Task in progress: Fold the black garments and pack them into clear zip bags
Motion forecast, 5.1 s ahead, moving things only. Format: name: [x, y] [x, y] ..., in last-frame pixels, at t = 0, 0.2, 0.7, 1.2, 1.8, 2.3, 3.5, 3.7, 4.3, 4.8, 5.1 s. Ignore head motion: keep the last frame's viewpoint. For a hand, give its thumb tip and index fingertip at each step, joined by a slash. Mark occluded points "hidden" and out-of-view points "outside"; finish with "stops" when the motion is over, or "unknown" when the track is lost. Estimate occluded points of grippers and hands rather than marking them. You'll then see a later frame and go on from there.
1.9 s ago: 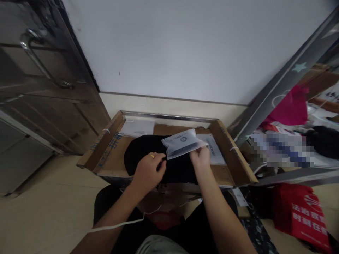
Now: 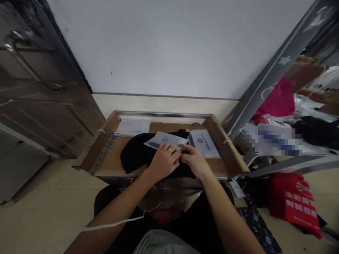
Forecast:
clear zip bag with logo: [166, 143] [166, 143] [167, 142] [168, 142] [173, 144] [175, 145] [187, 131] [186, 128] [164, 142] stops
left hand: [177, 157]/[178, 157] [175, 157]/[177, 156] [170, 154]/[172, 153] [171, 153]/[173, 152] [151, 144]/[153, 144] [162, 154]/[170, 154] [172, 174]/[172, 165] [165, 148]/[164, 147] [151, 142]/[152, 129] [147, 144]/[148, 128] [148, 148]/[149, 129]
right hand: [180, 157]/[179, 145] [180, 156]/[178, 145] [180, 156]/[179, 146] [180, 155]/[176, 143] [190, 157]/[186, 145] [191, 154]/[188, 144] [197, 134]/[199, 125] [199, 132]/[200, 122] [181, 143]/[178, 132] [182, 145]/[178, 129] [179, 145]/[176, 131]

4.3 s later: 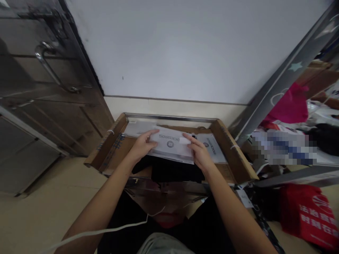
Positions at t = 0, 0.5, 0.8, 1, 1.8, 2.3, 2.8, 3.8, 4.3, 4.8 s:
clear zip bag with logo: [171, 145] [170, 146] [170, 147] [172, 144] [143, 128] stops
black garment: [167, 167] [167, 167] [167, 167] [167, 167] [167, 167] [167, 167] [167, 167] [167, 167] [167, 167] [169, 153]
left hand: [158, 143]/[159, 131] [154, 146]/[155, 130] [155, 149]/[156, 131] [156, 150]/[157, 135] [132, 128]/[133, 125] [144, 134]/[145, 135] [143, 136]/[142, 135] [143, 135]/[139, 131] [183, 174]/[186, 162] [181, 165]/[181, 158]
right hand: [187, 146]/[184, 135] [188, 148]/[184, 132] [185, 148]/[182, 134] [186, 146]/[184, 132] [204, 149]/[202, 145] [167, 136]/[163, 136] [154, 136]/[155, 132] [164, 134]/[159, 130] [193, 149]/[189, 148] [199, 156]/[196, 156]

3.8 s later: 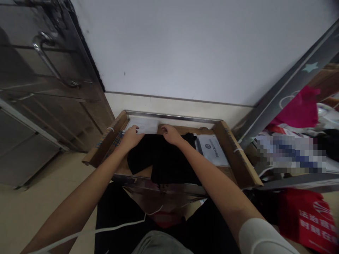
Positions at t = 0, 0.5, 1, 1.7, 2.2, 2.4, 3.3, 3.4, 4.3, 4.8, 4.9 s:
left hand: [144, 134]/[140, 129] [185, 176]/[188, 164] [182, 166]/[183, 159] [173, 154]/[172, 152] [165, 152]/[163, 152] [160, 147]/[158, 147] [155, 162]/[150, 160] [156, 162]/[153, 156] [160, 147]/[155, 138] [155, 151]/[156, 152] [146, 148]/[146, 150]
right hand: [166, 134]/[160, 129] [195, 150]/[191, 150] [201, 158]/[198, 158] [201, 158]/[198, 158] [189, 170]/[191, 156] [193, 165]/[194, 157] [196, 157]/[196, 151] [194, 166]/[194, 156] [192, 134]/[189, 133] [178, 156]/[178, 147] [178, 162]/[179, 150]

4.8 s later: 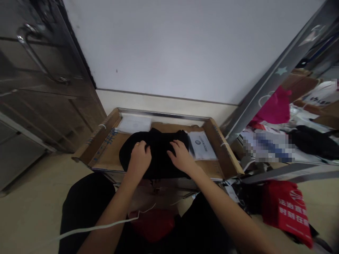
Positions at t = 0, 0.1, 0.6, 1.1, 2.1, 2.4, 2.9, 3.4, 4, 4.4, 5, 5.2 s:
clear zip bag with logo: [201, 145] [201, 145] [201, 145] [201, 145] [201, 145] [201, 145] [201, 145] [198, 142] [194, 135] [195, 135] stops
left hand: [147, 147]/[149, 148] [138, 144]/[139, 146] [128, 150]/[124, 135] [137, 151]/[138, 141] [145, 177]/[149, 174] [145, 174]/[148, 174] [152, 174]/[154, 178] [150, 147]/[154, 146] [157, 154]/[162, 153] stops
right hand: [170, 151]/[170, 143] [170, 157]/[171, 146] [175, 151]/[173, 141] [174, 141]/[179, 134] [175, 142]/[178, 135] [176, 142]/[178, 135] [184, 142]/[179, 139] [199, 148]/[209, 145] [195, 143]/[200, 141] [199, 143]/[201, 143] [199, 141]/[203, 137] [198, 142]/[202, 138]

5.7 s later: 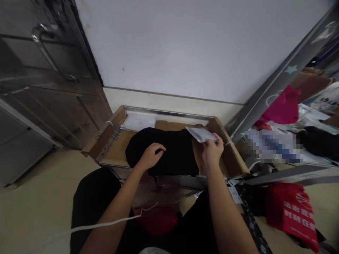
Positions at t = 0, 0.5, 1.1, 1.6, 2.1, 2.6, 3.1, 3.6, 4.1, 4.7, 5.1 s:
clear zip bag with logo: [202, 135] [170, 132] [162, 133] [165, 133] [164, 135] [161, 137] [166, 135] [167, 135] [166, 133] [177, 129] [181, 130]
left hand: [162, 151]/[166, 151] [160, 130]/[158, 130] [159, 135]/[154, 131] [173, 149]/[167, 144] [160, 139]/[153, 135] [143, 131]/[134, 128] [149, 132]/[143, 135] [159, 137]/[152, 143] [160, 134]/[160, 135] [163, 139]/[159, 139] [170, 147]/[165, 153]
right hand: [207, 139]/[214, 133] [184, 140]/[182, 133] [173, 143]/[172, 134] [172, 145]/[171, 136] [175, 146]/[174, 131] [173, 149]/[172, 131] [181, 138]/[180, 128] [179, 139]/[181, 129] [177, 141]/[179, 129] [190, 135]/[191, 129] [194, 136]/[196, 130]

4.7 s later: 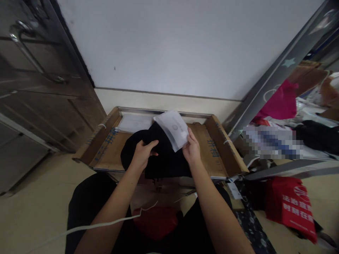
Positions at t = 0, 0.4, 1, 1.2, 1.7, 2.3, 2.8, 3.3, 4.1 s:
clear zip bag with logo: [173, 129] [178, 129] [168, 140] [163, 139] [141, 123] [135, 125] stops
left hand: [159, 141]/[155, 140] [166, 148]/[161, 155] [153, 141]/[146, 130] [147, 140]/[144, 129] [130, 125]/[129, 119] [134, 131]/[138, 124] [128, 129]/[130, 126] [142, 136]/[141, 136] [125, 130]/[124, 131]
right hand: [187, 135]/[188, 128] [192, 136]/[194, 129] [183, 136]/[181, 128] [184, 135]/[185, 128] [188, 143]/[188, 141] stops

